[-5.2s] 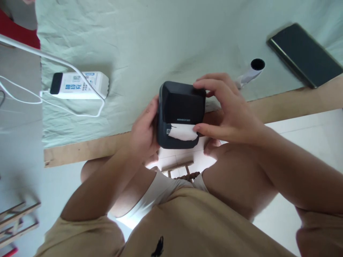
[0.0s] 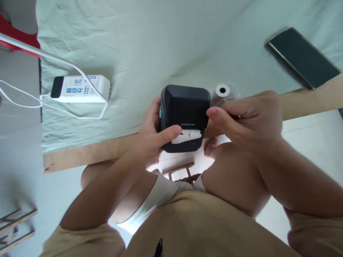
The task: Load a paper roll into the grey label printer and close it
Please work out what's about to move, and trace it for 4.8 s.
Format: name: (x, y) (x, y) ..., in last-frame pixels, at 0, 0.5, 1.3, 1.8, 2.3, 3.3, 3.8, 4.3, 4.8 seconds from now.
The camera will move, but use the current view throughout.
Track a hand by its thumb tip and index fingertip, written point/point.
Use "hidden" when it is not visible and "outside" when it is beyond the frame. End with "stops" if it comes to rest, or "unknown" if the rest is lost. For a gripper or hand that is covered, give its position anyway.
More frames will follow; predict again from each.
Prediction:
thin paper roll with wide black core: hidden hidden (187, 118) (186, 117) (306, 41) (256, 72) stops
thicker white paper roll with small core: (220, 94) (220, 94) (220, 94) (220, 94) (220, 94) (219, 95) (243, 93) (188, 107) (185, 118)
left hand: (186, 121)/(174, 98) (173, 106)/(181, 110) (168, 100)/(177, 107) (166, 99)/(177, 106) (164, 97)/(179, 104) (163, 97)/(182, 101) (180, 106)/(180, 105) (179, 107)/(179, 105) (189, 125)/(173, 94)
right hand: (201, 111)/(231, 134) (195, 114)/(217, 134) (208, 107)/(237, 115) (193, 110)/(194, 108) (325, 38)/(270, 25) (212, 106)/(208, 84) (222, 111)/(220, 79) (201, 107)/(197, 111) (193, 139)/(195, 130)

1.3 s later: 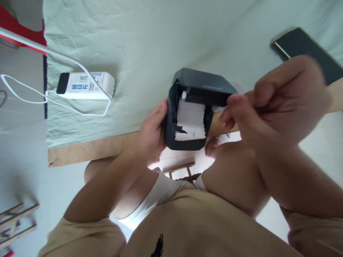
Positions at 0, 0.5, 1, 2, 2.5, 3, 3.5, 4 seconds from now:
thin paper roll with wide black core: (191, 116) (189, 115) (316, 40) (267, 74) stops
thicker white paper roll with small core: (225, 93) (225, 93) (225, 93) (223, 94) (249, 91) (192, 104) (189, 116) hidden
left hand: (172, 98)/(182, 104) (170, 96)/(181, 104) (169, 95)/(183, 102) (168, 95)/(186, 99) (185, 103)/(184, 103) (184, 104)/(183, 103) (193, 123)/(177, 92) (192, 121)/(176, 93)
right hand: (213, 104)/(242, 113) (197, 108)/(198, 107) (334, 36)/(278, 23) (215, 104)/(212, 83) (227, 109)/(228, 76) (205, 105)/(201, 109) (197, 136)/(199, 127) (224, 97)/(222, 68)

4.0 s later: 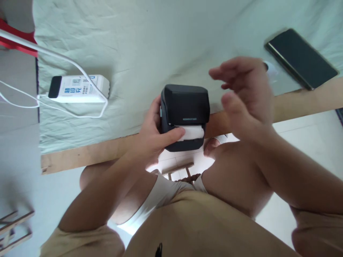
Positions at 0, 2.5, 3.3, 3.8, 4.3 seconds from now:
right hand: (219, 100)/(216, 71) (198, 117)/(192, 87) (197, 122)/(190, 87) unknown

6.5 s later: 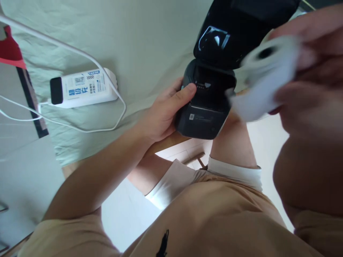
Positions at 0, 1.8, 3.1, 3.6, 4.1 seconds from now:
left hand: (197, 79)/(205, 85) (195, 81)/(204, 83) (210, 117)/(194, 67) (189, 80)/(207, 80) (201, 88)/(199, 82)

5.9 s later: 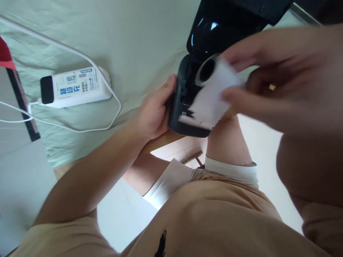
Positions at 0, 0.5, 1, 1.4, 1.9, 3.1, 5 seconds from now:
grey label printer: (193, 96) (200, 96) (200, 96) (201, 96) (197, 99) (199, 95) (200, 95)
thin paper roll with wide black core: (215, 80) (238, 63) (263, 44) (285, 27) (285, 27) hidden hidden
thicker white paper roll with small core: hidden hidden hidden (241, 66) (216, 80) (201, 97) (204, 93)
left hand: (181, 74)/(192, 81) (171, 74)/(190, 80) (170, 74)/(193, 81) (171, 74)/(193, 81) (192, 86)/(197, 82) (202, 109)/(186, 61) (172, 75)/(193, 73)

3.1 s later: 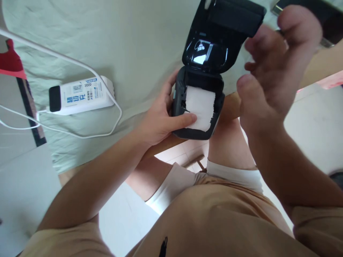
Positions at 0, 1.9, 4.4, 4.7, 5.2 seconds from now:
thin paper roll with wide black core: hidden hidden (267, 82) (210, 87) (201, 102)
thicker white paper roll with small core: (200, 104) (203, 100) (241, 68) stops
left hand: (201, 116)/(186, 70) (173, 83)/(192, 82) (187, 84)/(197, 85) (188, 86)/(196, 85) (190, 90)/(194, 87)
right hand: (243, 93)/(280, 24) (218, 89)/(220, 63) (240, 104)/(268, 58) (208, 91)/(210, 90) (201, 120)/(198, 120)

